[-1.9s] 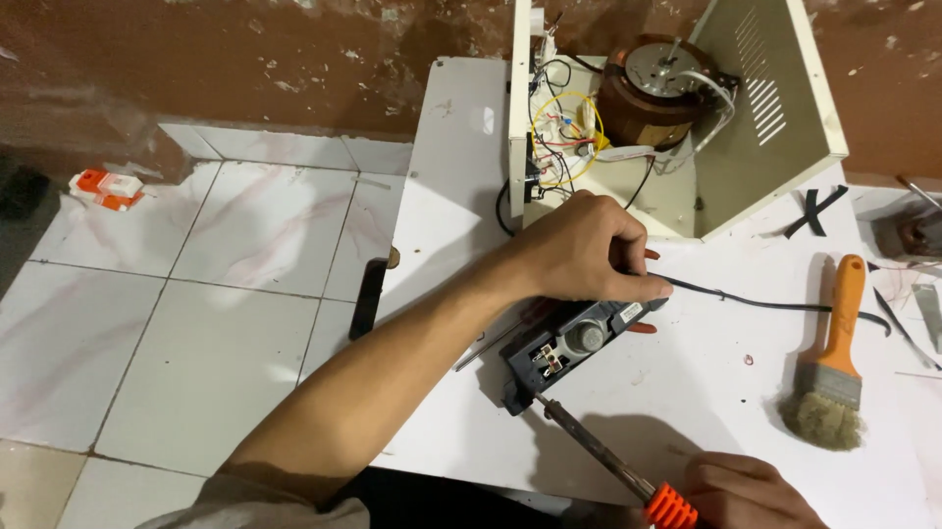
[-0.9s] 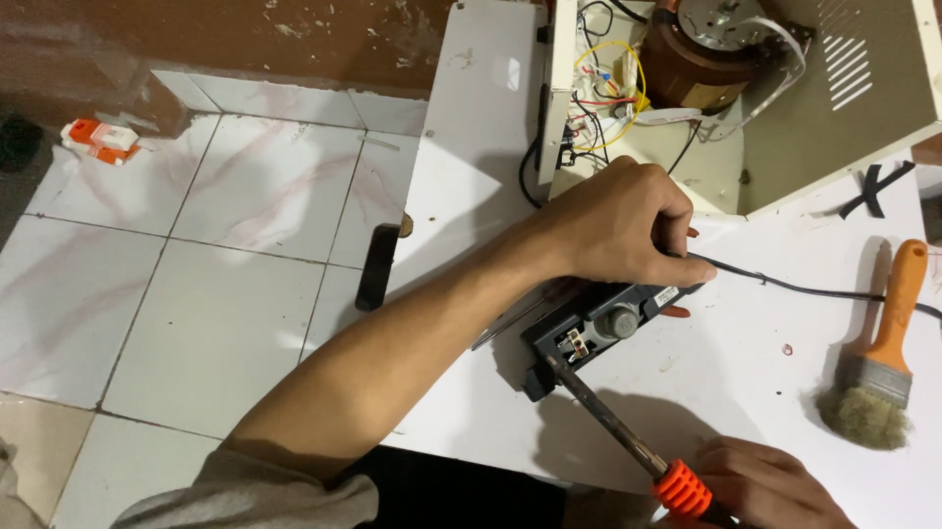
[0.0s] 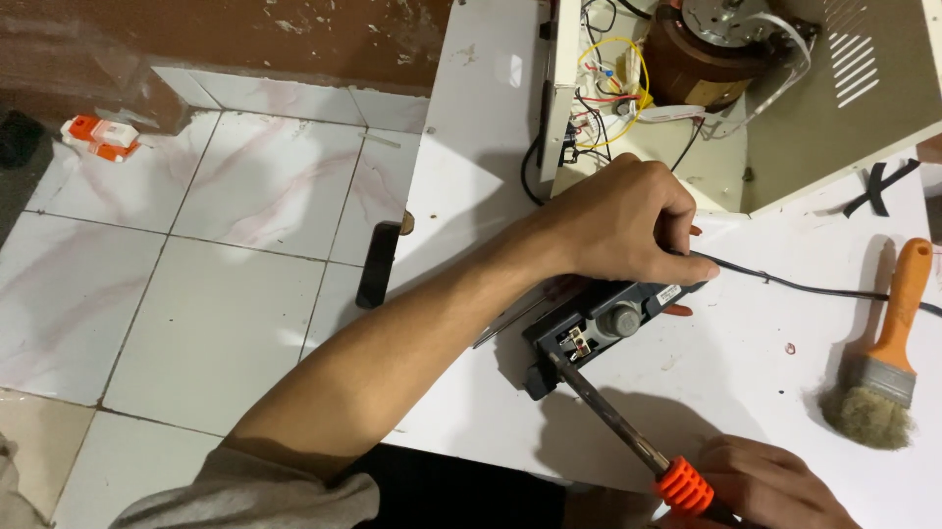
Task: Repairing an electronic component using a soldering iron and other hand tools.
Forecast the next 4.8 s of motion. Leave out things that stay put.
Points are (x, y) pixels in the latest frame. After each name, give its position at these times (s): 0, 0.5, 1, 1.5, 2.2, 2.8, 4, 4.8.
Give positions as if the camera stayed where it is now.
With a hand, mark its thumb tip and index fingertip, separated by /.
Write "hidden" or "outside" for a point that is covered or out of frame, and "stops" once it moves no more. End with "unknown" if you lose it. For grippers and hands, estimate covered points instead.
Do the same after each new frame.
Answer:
right hand: outside/(684, 505) (687, 523)/(686, 500) outside/(685, 509) (704, 525)/(686, 501) (700, 517)/(696, 504) (711, 515)/(701, 508) (693, 519)/(688, 497) (702, 526)/(698, 510)

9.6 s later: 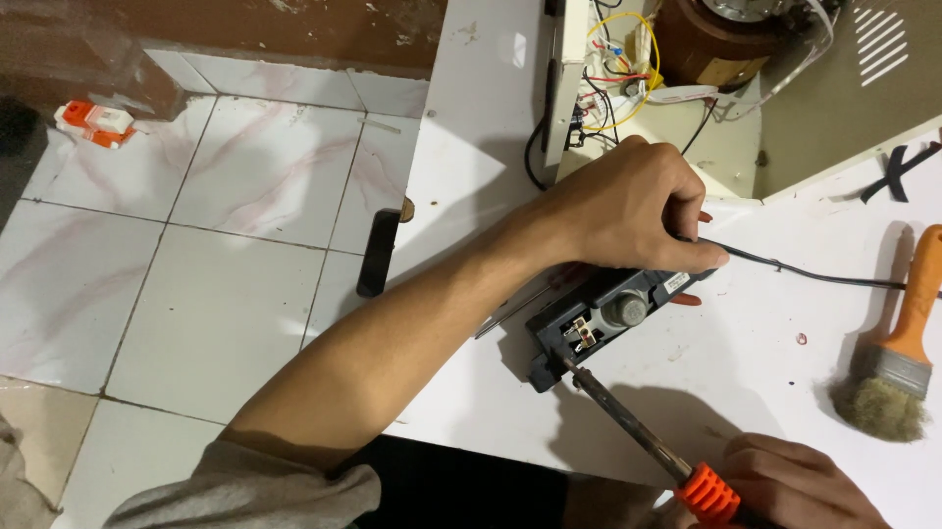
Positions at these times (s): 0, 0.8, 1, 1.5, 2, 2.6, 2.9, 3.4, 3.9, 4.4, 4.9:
soldering iron with orange collar: (684, 473) (691, 474) (687, 469) (682, 466) (677, 461) (682, 464) (685, 468) (702, 474) (683, 461) (677, 459) (681, 453)
right hand: (718, 516)/(721, 505) (725, 519)/(724, 509) (713, 527)/(719, 505) (703, 519)/(705, 498) (699, 510)/(706, 496) (721, 517)/(711, 502) (706, 528)/(702, 505) (751, 519)/(737, 511) (706, 517)/(707, 498) (714, 514)/(701, 501) (718, 512)/(701, 498)

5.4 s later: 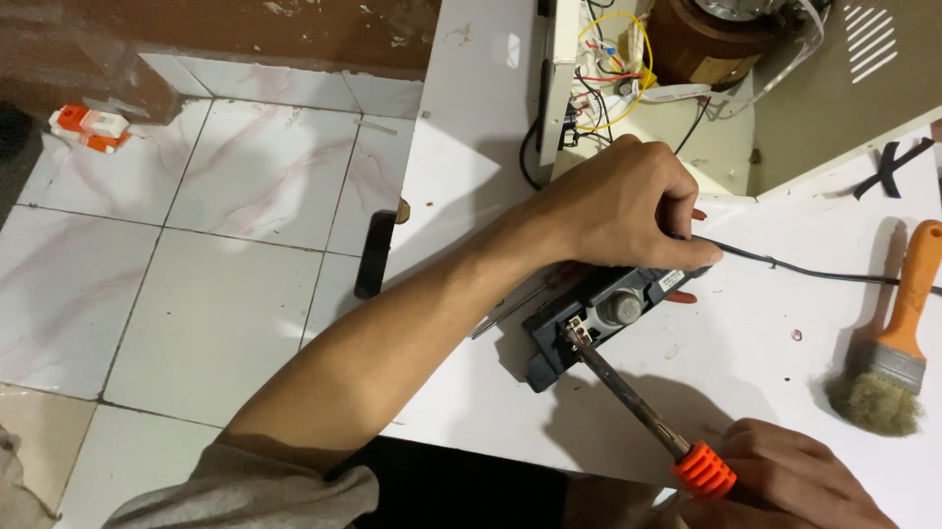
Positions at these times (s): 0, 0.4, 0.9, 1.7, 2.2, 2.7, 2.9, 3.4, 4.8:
right hand: (717, 517)/(697, 497) (711, 525)/(690, 496) (701, 528)/(690, 498) outside/(690, 503) (712, 526)/(689, 502) (714, 514)/(702, 494) (715, 524)/(695, 499) (709, 521)/(690, 504) (709, 511)/(697, 491)

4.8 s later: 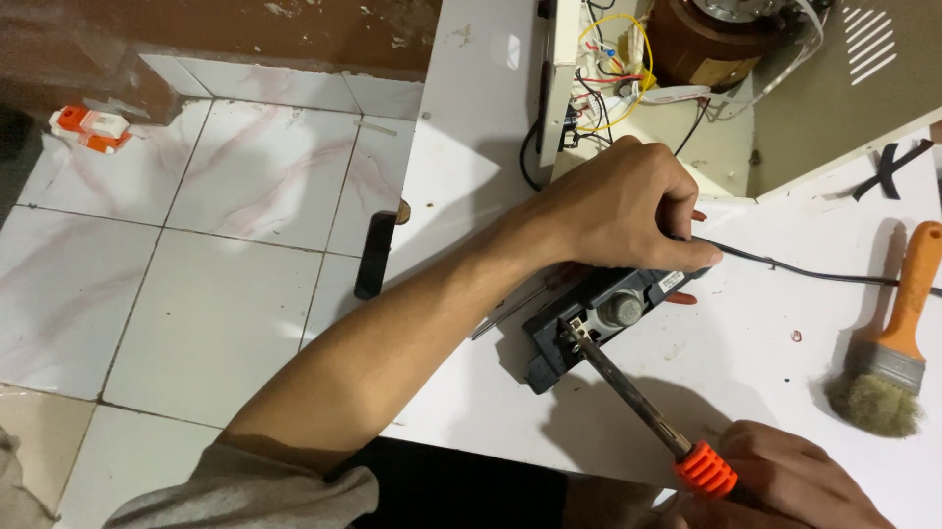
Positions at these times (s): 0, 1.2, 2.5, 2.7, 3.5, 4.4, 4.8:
soldering iron with orange collar: (683, 450) (680, 449) (710, 444) (717, 449) (719, 445) stops
left hand: (708, 256)/(661, 254) (709, 256)/(662, 255) (731, 220)/(642, 219) (727, 218)/(641, 218) (720, 216)/(638, 216) stops
right hand: (710, 511)/(698, 491) (710, 522)/(689, 495) (746, 494)/(733, 488) (745, 503)/(740, 507) (743, 514)/(728, 498) (750, 521)/(724, 497) (743, 509)/(726, 501)

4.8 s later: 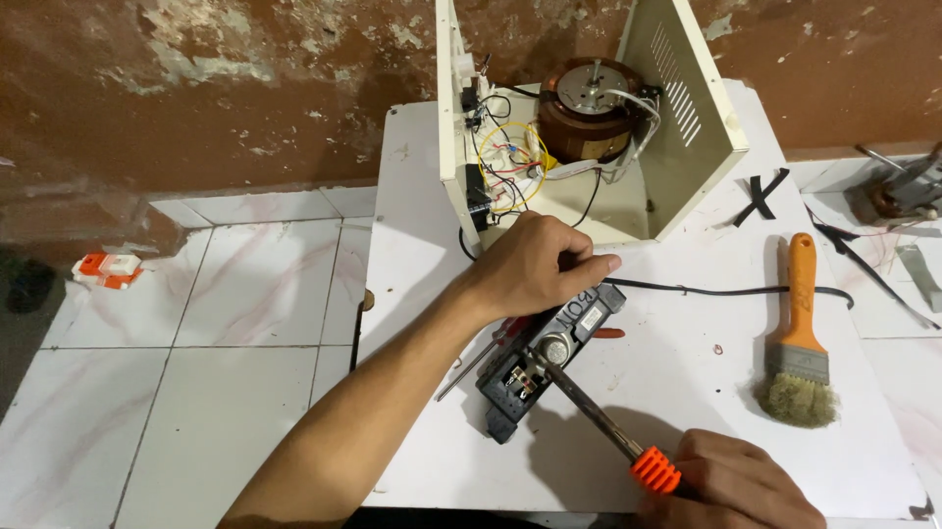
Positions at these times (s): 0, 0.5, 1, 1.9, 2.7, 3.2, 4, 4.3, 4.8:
soldering iron with orange collar: (637, 454) (638, 457) (640, 453) (640, 451) (642, 454) (649, 455) (646, 449) (668, 455) (667, 458)
right hand: (654, 508)/(648, 506) (663, 518)/(645, 501) (668, 513)/(648, 500) (656, 508)/(645, 499) (661, 509)/(648, 503) (662, 513)/(652, 503) (662, 517)/(650, 505) (658, 513)/(669, 514) (682, 521)/(671, 512)

